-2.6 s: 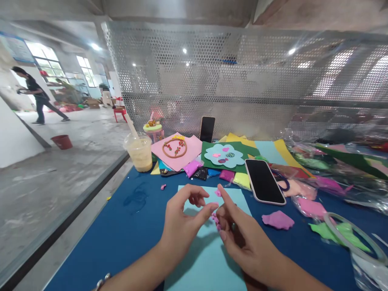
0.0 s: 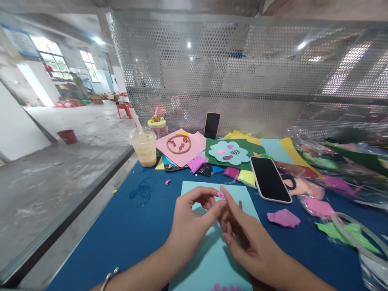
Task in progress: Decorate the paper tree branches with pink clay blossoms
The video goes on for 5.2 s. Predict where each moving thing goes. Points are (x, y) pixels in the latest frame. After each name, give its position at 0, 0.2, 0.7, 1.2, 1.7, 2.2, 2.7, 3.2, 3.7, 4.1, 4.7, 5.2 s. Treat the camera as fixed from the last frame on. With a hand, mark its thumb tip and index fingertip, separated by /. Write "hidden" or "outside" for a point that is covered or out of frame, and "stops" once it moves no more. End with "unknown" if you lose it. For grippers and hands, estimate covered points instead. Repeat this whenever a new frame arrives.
small pink clay petal: (221, 195) (220, 195) (225, 200) (220, 213) (220, 209) (222, 209) (223, 212) (220, 211) stops
left hand: (223, 202)/(221, 199) (221, 201)/(221, 201) (221, 200)/(224, 204) (216, 216)/(218, 218) (216, 212)/(217, 215) (218, 212)/(219, 213) (219, 216)/(221, 219) (212, 213)/(217, 213) (211, 214)/(216, 215) (214, 216)/(218, 217) (217, 219)/(218, 219) (214, 218)/(216, 215)
right hand: (226, 232)/(223, 188) (226, 232)/(222, 190) (235, 210)/(225, 191) (239, 199)/(229, 199) (237, 200)/(228, 200) (228, 212)/(223, 212) (226, 213)/(227, 220) (224, 213)/(227, 220) (223, 213)/(227, 221) (223, 212)/(225, 216) stops

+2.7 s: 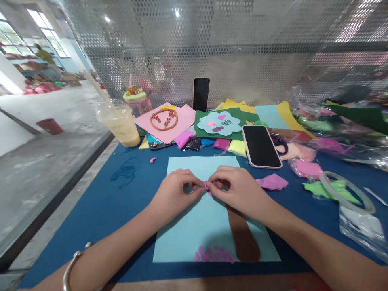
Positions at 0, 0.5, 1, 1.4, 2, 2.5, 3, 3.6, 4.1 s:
left hand: (204, 189)/(205, 191) (197, 187)/(202, 186) (196, 188)/(201, 188) (199, 190)/(203, 190) (202, 192)/(204, 191) (199, 191)/(201, 188) (196, 193)/(201, 193) (196, 195)/(207, 191) (192, 193)/(201, 194)
right hand: (211, 185)/(212, 192) (208, 185)/(212, 192) (208, 186)/(212, 193) (208, 185)/(210, 188) (209, 184)/(211, 189) (208, 184)/(210, 188) (208, 184)/(209, 187) (218, 176)/(216, 180) (231, 166)/(228, 167)

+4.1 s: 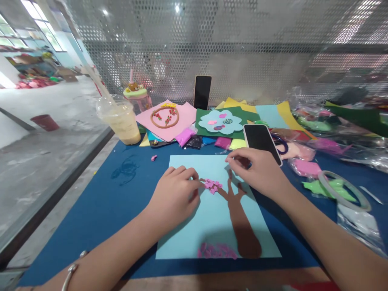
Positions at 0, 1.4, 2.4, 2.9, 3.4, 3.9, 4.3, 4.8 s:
pink clay lump: hidden (207, 164) (213, 168) (235, 149) (268, 180) (275, 164) (287, 164) (290, 166)
small pink clay petal: hidden hidden hidden (190, 162) (208, 165) (233, 176) (251, 184) (271, 193)
left hand: (194, 191)/(203, 192) (197, 170)/(197, 166) (200, 169)/(197, 174) (185, 159)/(193, 161) (193, 176)/(207, 169) (257, 201)/(266, 193) (263, 207)/(257, 208) (263, 197)/(268, 197)
right hand: (233, 164)/(230, 165) (201, 168)/(196, 162) (200, 169)/(200, 172) (224, 147)/(223, 151) (260, 180)/(258, 177) (267, 162)/(263, 163) (275, 162)/(269, 162) (275, 162)/(269, 162)

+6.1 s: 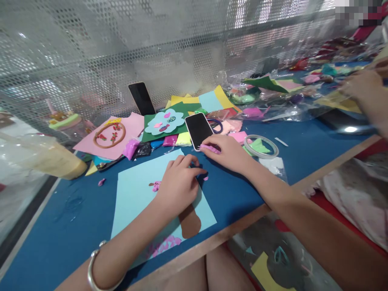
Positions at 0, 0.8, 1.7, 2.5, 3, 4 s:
left hand: (192, 179)/(209, 176) (194, 181)/(209, 179) (196, 161)/(200, 156) (198, 174)/(207, 172) (190, 185)/(211, 174) (192, 197)/(207, 185)
right hand: (202, 149)/(202, 150) (203, 149)/(202, 150) (199, 161)/(198, 155) (206, 148)/(204, 142) stops

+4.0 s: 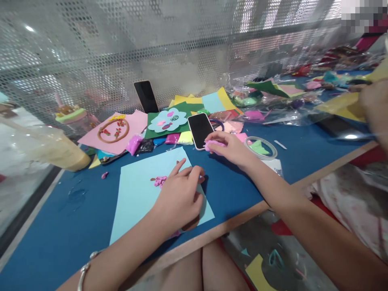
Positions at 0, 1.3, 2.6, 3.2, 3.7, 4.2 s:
left hand: (192, 192)/(207, 181) (209, 149)/(207, 153) (204, 141)/(198, 144) (209, 142)/(203, 146) (209, 146)/(204, 144) (204, 141)/(201, 147)

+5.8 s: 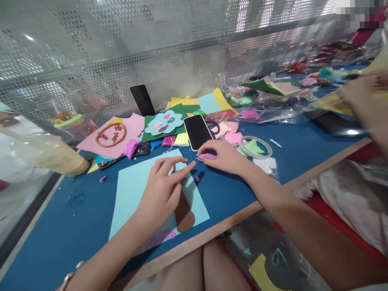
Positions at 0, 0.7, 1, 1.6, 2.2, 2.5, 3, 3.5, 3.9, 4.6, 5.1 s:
pink clay lump: (207, 157) (205, 166) stops
small pink clay petal: (198, 179) (198, 179) (198, 179) hidden hidden hidden (198, 180) (185, 164) (180, 164) (180, 168) (174, 168)
small pink clay petal: (195, 162) (170, 156) (164, 155) (156, 157) (152, 158) (151, 158) (150, 159) (155, 165) (155, 166) (156, 168) (153, 169)
left hand: (173, 179)/(198, 166) (160, 185)/(174, 157) (157, 182)/(168, 157) (152, 183)/(162, 157) (148, 184)/(160, 159) (148, 185)/(158, 159) (149, 183)/(156, 160) (160, 191)/(163, 166) (162, 193)/(163, 166) (160, 193)/(161, 168) (158, 193)/(159, 169)
right hand: (202, 157)/(199, 156) (217, 194)/(200, 186) (215, 184)/(209, 184) (200, 179)/(202, 184) (200, 178)/(201, 183) (200, 180)/(202, 184) (199, 177)/(201, 178) (191, 163)/(189, 165) (185, 165)/(183, 168) (183, 168)/(183, 169) (185, 168)/(182, 165)

